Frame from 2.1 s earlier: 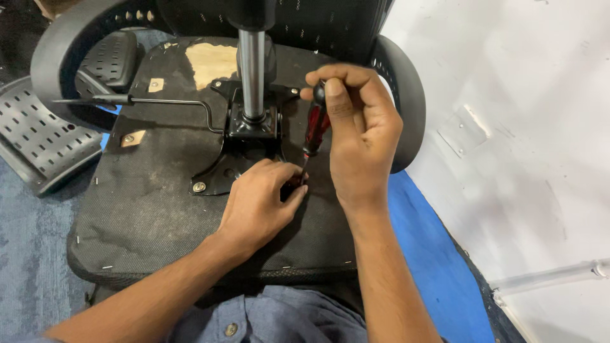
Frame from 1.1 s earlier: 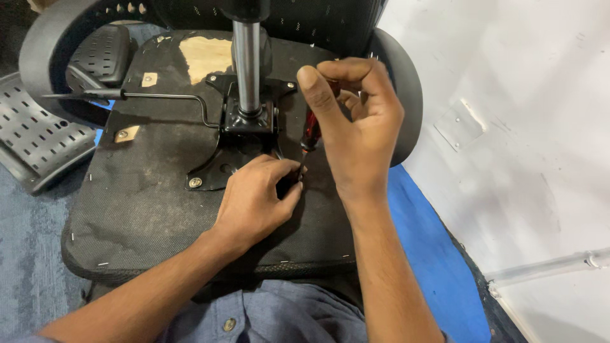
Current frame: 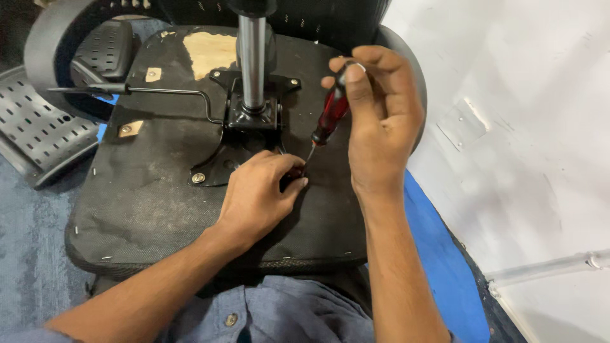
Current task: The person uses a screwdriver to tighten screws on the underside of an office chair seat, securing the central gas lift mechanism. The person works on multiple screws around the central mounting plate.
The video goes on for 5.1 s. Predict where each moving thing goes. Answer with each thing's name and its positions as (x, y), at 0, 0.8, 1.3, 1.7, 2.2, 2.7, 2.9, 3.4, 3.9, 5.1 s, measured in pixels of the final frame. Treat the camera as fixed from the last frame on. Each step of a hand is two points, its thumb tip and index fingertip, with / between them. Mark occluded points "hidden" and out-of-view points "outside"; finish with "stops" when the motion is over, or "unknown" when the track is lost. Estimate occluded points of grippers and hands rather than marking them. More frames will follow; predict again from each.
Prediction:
left hand: (304, 181)/(301, 166) (304, 183)/(303, 166) (301, 184)/(301, 165) (294, 189)/(301, 162) (294, 190)/(302, 157) (294, 194)/(303, 154) stops
right hand: (349, 70)/(355, 67) (336, 70)/(342, 71) (345, 79)/(351, 67) (347, 70)/(350, 59) (353, 77)/(349, 70) (357, 75)/(357, 76) (343, 72)/(354, 77) (331, 81)/(346, 80) (335, 75)/(344, 83) (347, 74)/(347, 80)

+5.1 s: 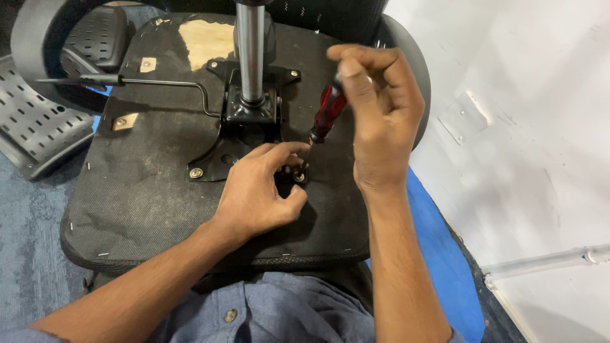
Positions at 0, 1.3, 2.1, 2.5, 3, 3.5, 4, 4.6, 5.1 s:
left hand: (295, 188)/(303, 146) (284, 165)/(287, 142) (284, 167)/(288, 158) (285, 161)/(290, 164) (285, 149)/(289, 141) (284, 161)/(289, 164) (294, 170)/(301, 153) (302, 177)/(300, 161) (301, 177)/(301, 159)
right hand: (344, 62)/(345, 69) (347, 63)/(344, 66) (357, 68)/(351, 64) (346, 62)/(346, 63) (350, 70)/(346, 62) (347, 63)/(342, 66) (353, 65)/(346, 65) (359, 62)/(345, 55) (351, 62)/(334, 52)

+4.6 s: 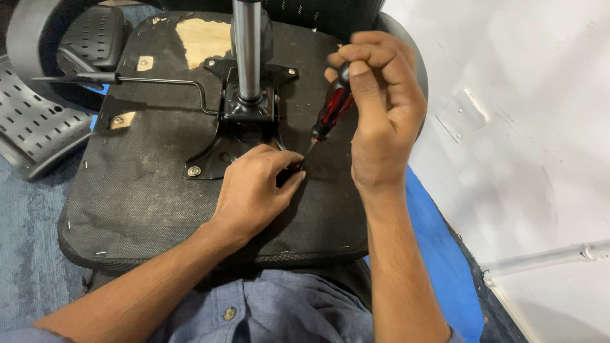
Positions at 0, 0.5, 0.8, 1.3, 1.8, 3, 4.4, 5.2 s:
right hand: (358, 61)/(344, 54) (350, 61)/(333, 50) (327, 72)/(333, 71) (356, 75)/(329, 85) (335, 81)/(317, 82) (313, 75)/(308, 74) (330, 58)/(339, 60) (320, 61)/(333, 59)

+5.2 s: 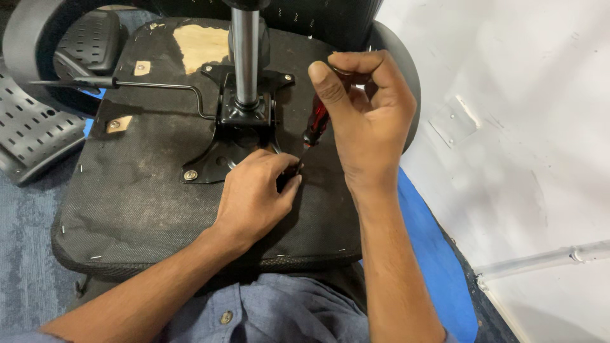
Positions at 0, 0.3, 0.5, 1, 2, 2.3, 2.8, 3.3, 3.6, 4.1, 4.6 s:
left hand: (298, 178)/(295, 165) (298, 178)/(296, 166) (288, 176)/(283, 170) (294, 172)/(285, 178) (281, 161)/(289, 156) (278, 147)/(293, 157) (270, 147)/(283, 167) (281, 149)/(288, 153) (294, 180)/(295, 162) stops
right hand: (318, 69)/(330, 67) (329, 68)/(327, 65) (319, 65)/(329, 62) (317, 61)/(327, 58) (326, 62)/(333, 64) (337, 59)/(332, 61) (337, 60)/(333, 56) (336, 62)/(330, 62) (329, 60)/(328, 55) (333, 64)/(325, 66) (337, 65)/(329, 54)

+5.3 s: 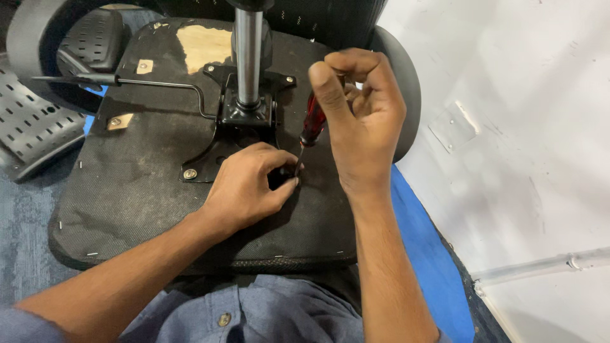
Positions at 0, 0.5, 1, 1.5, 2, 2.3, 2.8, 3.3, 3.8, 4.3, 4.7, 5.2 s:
right hand: (317, 71)/(325, 62) (322, 71)/(328, 71) (335, 73)/(326, 53) (341, 70)/(341, 67) (335, 62)/(336, 64) (344, 60)/(346, 58) (341, 76)/(337, 68) (334, 68)/(334, 65) (327, 64)/(332, 62) (325, 68)/(343, 72) (322, 66)/(336, 66) (321, 66)/(336, 68)

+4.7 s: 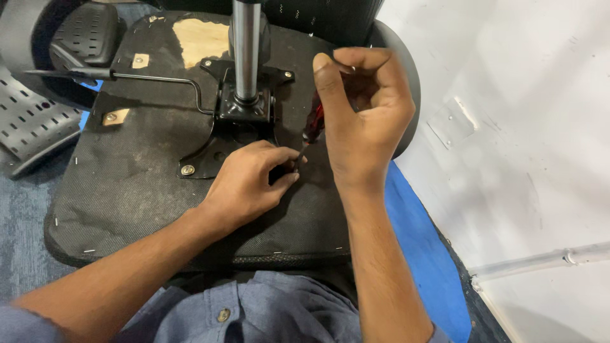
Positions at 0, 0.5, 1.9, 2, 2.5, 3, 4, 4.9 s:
right hand: (321, 59)/(336, 59) (320, 59)/(335, 62) (325, 59)/(342, 60) (341, 65)/(346, 56) (336, 76)/(336, 67) (332, 71)/(332, 60) (326, 65)/(335, 66) (322, 63)/(334, 57)

